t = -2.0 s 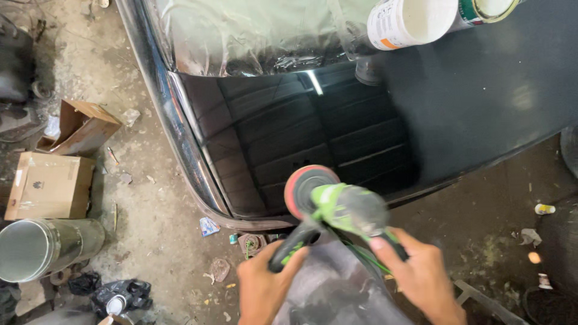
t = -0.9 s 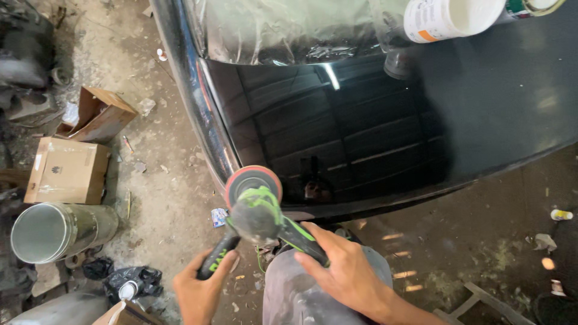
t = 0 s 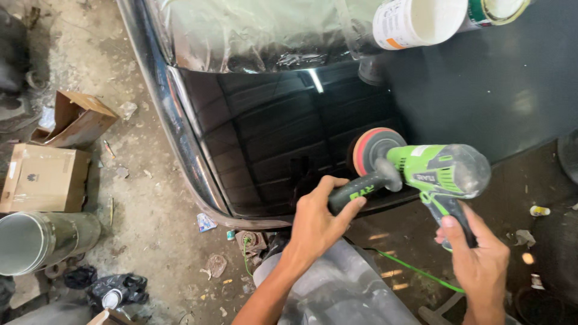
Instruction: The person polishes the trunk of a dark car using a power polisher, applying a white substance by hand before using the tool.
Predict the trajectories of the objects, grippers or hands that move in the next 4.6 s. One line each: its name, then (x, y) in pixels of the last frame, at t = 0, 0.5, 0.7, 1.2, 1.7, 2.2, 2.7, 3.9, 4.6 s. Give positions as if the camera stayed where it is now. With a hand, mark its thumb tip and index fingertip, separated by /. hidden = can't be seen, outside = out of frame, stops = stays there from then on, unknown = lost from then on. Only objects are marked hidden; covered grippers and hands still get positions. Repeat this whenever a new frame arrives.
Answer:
green and black power polisher: (423, 168) (260, 186) (213, 188) (347, 150) (395, 138) (211, 155) (350, 127) (243, 116) (324, 89)
left hand: (362, 198)/(346, 182) (223, 230)/(211, 228) (189, 236)/(178, 237) (290, 193)/(271, 184) (329, 169)/(312, 159) (171, 212)/(159, 210) (294, 171)/(277, 167) (208, 169)/(197, 168) (275, 138)/(261, 135)
right hand: (448, 220)/(451, 201) (298, 233)/(304, 197) (261, 234)/(263, 197) (387, 206)/(393, 174) (423, 195)/(432, 171) (251, 194)/(254, 163) (388, 178)/(393, 152) (287, 151)/(290, 123) (361, 138)/(368, 112)

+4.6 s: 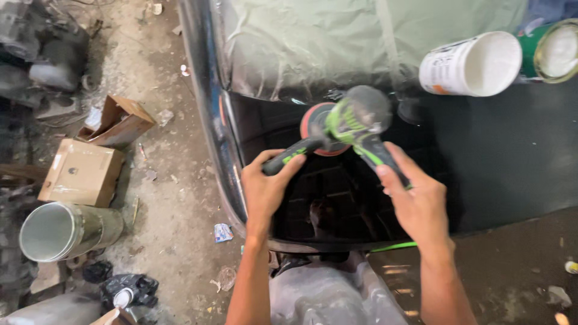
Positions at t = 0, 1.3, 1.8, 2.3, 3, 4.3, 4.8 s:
green and black power polisher: (350, 120) (236, 160) (235, 150) (234, 146) (264, 208) (378, 239) (316, 232)
left hand: (300, 159)/(286, 154) (229, 214)/(228, 217) (229, 205)/(227, 205) (228, 198)/(226, 198) (256, 263)/(247, 259) (323, 272)/(312, 253) (275, 278)/(261, 265)
right hand: (381, 168)/(389, 146) (271, 180)/(263, 149) (272, 173)/(267, 144) (263, 168)/(260, 139) (306, 237)/(298, 201) (405, 294)/(419, 271) (353, 279)/(359, 248)

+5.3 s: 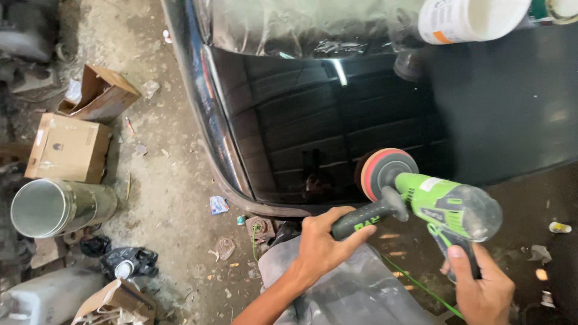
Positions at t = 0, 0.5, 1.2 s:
green and black power polisher: (432, 198) (278, 220) (412, 218)
left hand: (370, 229)/(357, 210) (241, 268)/(227, 255) (354, 251)/(347, 232)
right hand: (454, 249)/(449, 242) (309, 260)/(313, 227) (404, 255)/(405, 234)

